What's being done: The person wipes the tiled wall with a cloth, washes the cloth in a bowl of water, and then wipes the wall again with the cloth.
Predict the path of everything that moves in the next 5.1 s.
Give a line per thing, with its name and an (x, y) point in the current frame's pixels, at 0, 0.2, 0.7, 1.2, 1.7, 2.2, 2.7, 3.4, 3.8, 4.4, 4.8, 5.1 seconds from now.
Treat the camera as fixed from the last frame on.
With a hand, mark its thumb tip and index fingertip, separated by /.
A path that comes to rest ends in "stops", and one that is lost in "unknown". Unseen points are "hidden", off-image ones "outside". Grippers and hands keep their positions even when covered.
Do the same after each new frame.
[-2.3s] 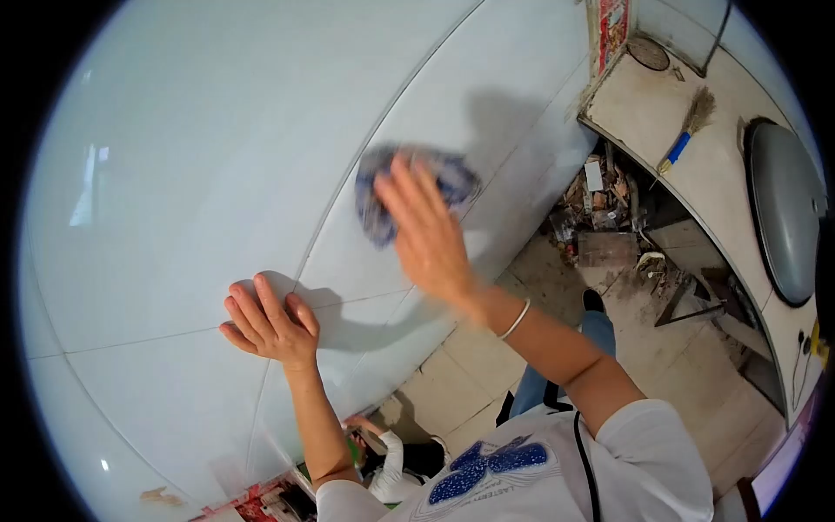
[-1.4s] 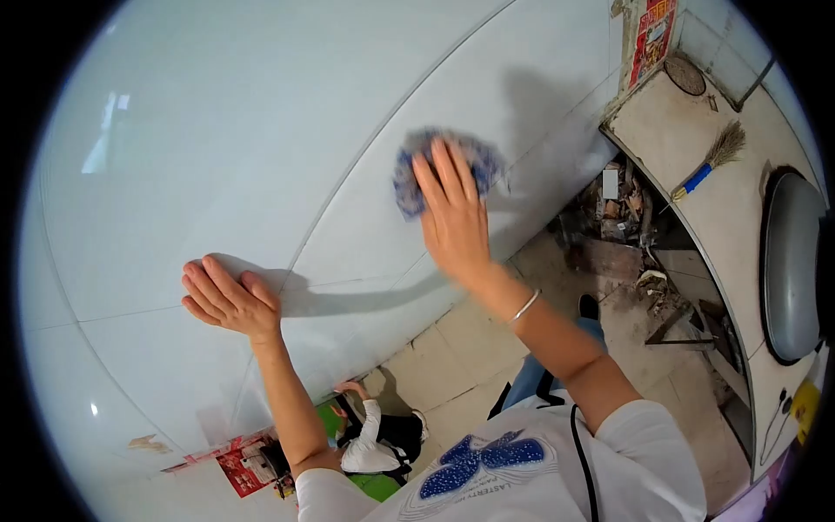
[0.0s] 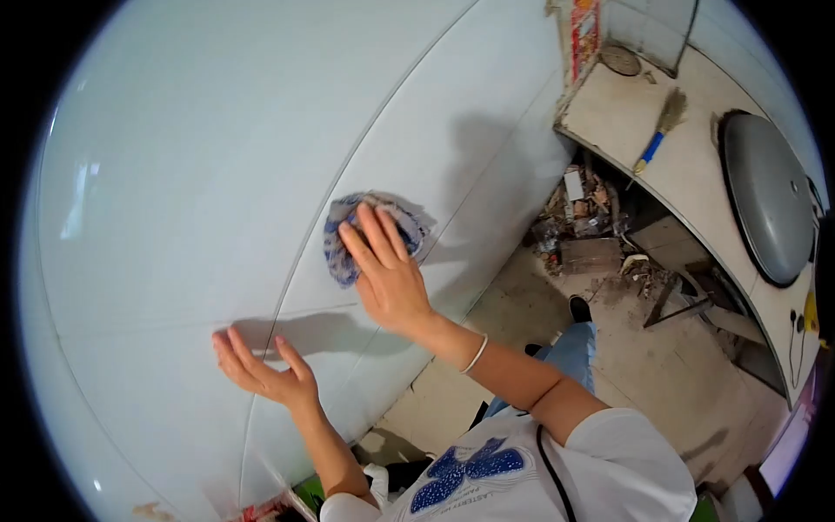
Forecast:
blue and gray patterned cloth: (374, 236) (426, 141) (474, 109) (519, 68) (550, 92) (552, 61) (545, 15) outside (488, 150) (518, 52) outside outside
left hand: (274, 334)/(231, 326) (281, 332)/(232, 334) (312, 283)/(245, 303) (317, 274)/(250, 297) (323, 272)/(254, 296) (324, 272)/(258, 296) unknown
right hand: (365, 269)/(347, 224) (422, 166)/(429, 117) (464, 137)/(458, 90) (506, 88)/(515, 49) (547, 88)/(555, 74) (551, 70)/(561, 48) (537, 33)/outside outside (475, 168)/(484, 124) (504, 75)/(506, 25) unknown

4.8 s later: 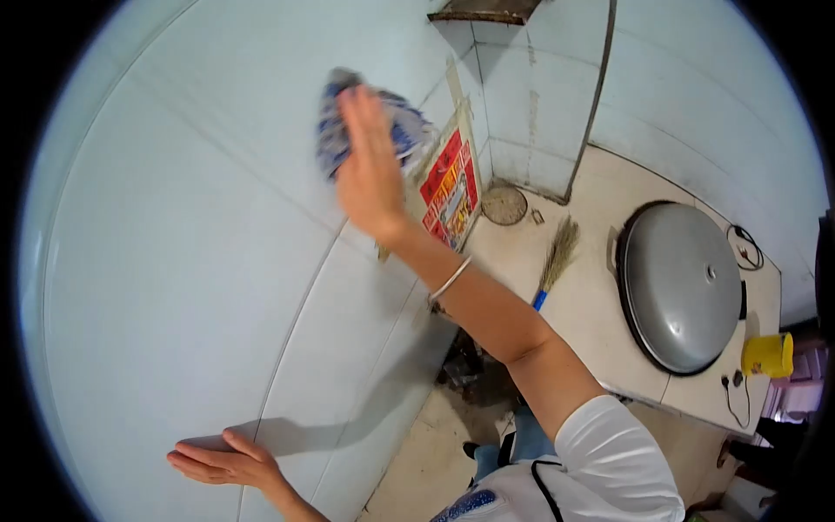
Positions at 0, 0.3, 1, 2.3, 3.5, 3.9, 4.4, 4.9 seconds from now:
blue and gray patterned cloth: (365, 125) (461, 122) (471, 52) outside outside (393, 21) outside (468, 58)
left hand: (220, 429)/(177, 441) (214, 414)/(170, 422) (217, 410)/(172, 415) (220, 413)/(176, 417) (219, 414)/(176, 414) stops
right hand: (357, 148)/(348, 93) (456, 117)/(461, 97) (470, 51)/(479, 36) outside outside (380, 44)/outside outside (461, 57)/(468, 40)

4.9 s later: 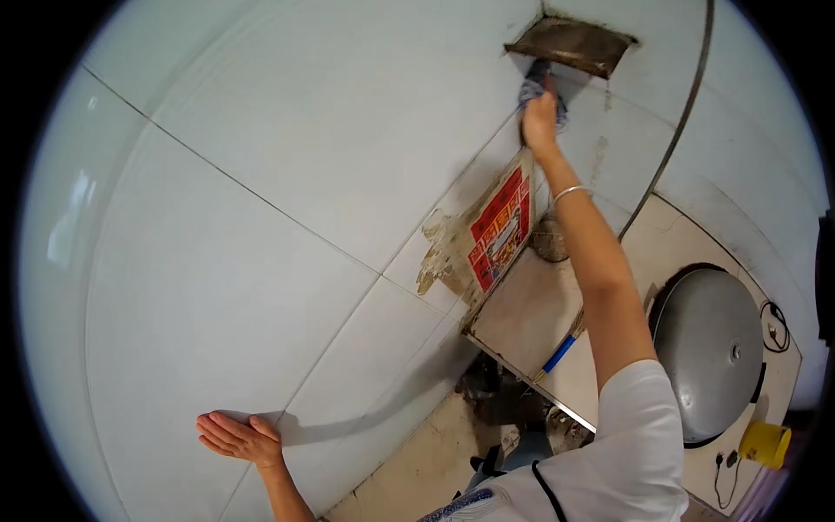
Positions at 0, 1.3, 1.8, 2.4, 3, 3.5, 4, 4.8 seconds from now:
blue and gray patterned cloth: (540, 94) (374, 419) outside outside outside (198, 497) (288, 479) (246, 504)
left hand: (248, 415)/(209, 409) (359, 518)/(328, 509) outside outside outside outside outside outside
right hand: (533, 92)/(542, 73) (361, 408)/(356, 400) outside outside outside/(337, 508) (210, 490)/(189, 505) (294, 480)/(287, 487) (251, 506)/(248, 512)

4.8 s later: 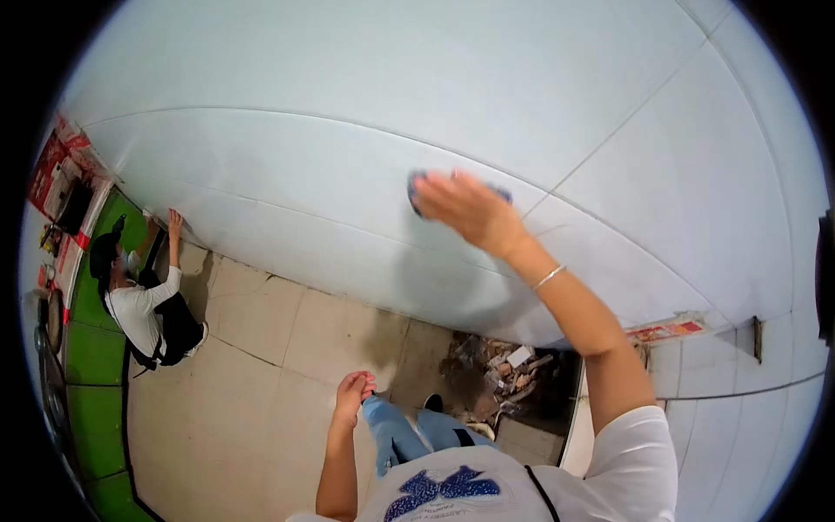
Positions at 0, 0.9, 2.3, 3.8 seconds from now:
blue and gray patterned cloth: (450, 193) (754, 244) (682, 260) (676, 315)
left hand: (361, 374)/(367, 371) (359, 357)/(366, 356) (518, 314)/(516, 312) (687, 254)/(702, 232)
right hand: (448, 203)/(421, 195) (762, 242)/(778, 252) (671, 265)/(698, 261) (670, 304)/(689, 306)

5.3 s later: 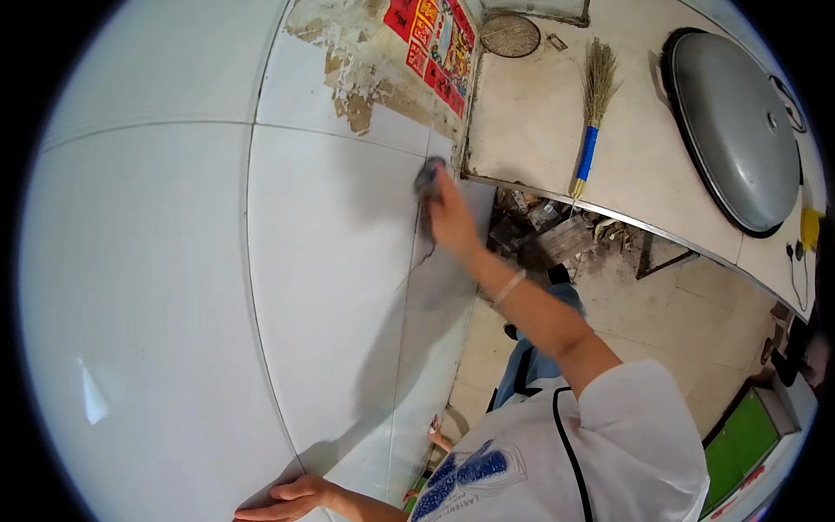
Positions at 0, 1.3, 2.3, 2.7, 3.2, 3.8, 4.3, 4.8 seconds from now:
blue and gray patterned cloth: (428, 187) (440, 178) (237, 139) outside (186, 7) hidden hidden hidden
left hand: (272, 496)/(235, 511) (275, 484)/(236, 496) (272, 484)/(236, 494) (275, 481)/(237, 488) (281, 479)/(239, 485) (297, 474)/(252, 480) (294, 473)/(253, 472) (296, 466)/(263, 467)
right hand: (438, 200)/(440, 164) (449, 178)/(449, 142) (299, 140)/(234, 88) unknown

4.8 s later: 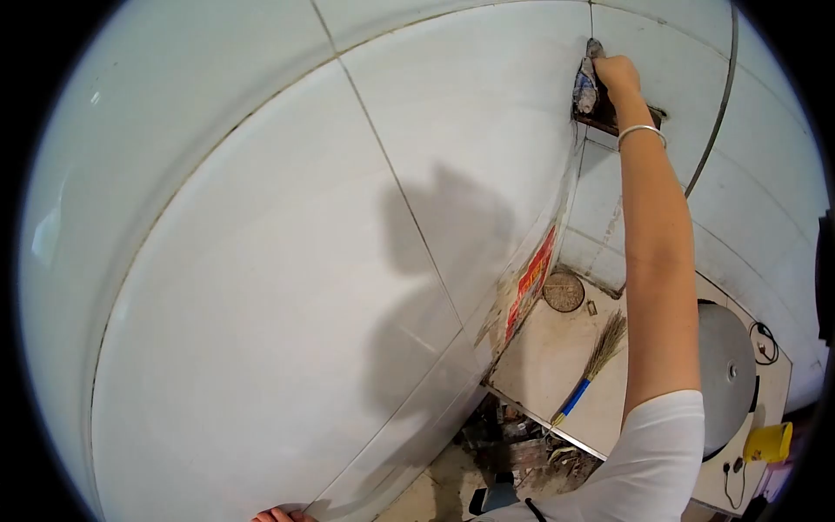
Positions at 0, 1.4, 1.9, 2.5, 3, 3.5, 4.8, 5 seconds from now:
blue and gray patterned cloth: (588, 81) (529, 41) (388, 214) outside hidden outside outside outside
left hand: (305, 516)/(268, 502) (293, 513)/(268, 498) (293, 517)/(279, 496) outside outside outside outside outside
right hand: (595, 55)/(604, 62) outside (408, 168)/(367, 108) outside unknown

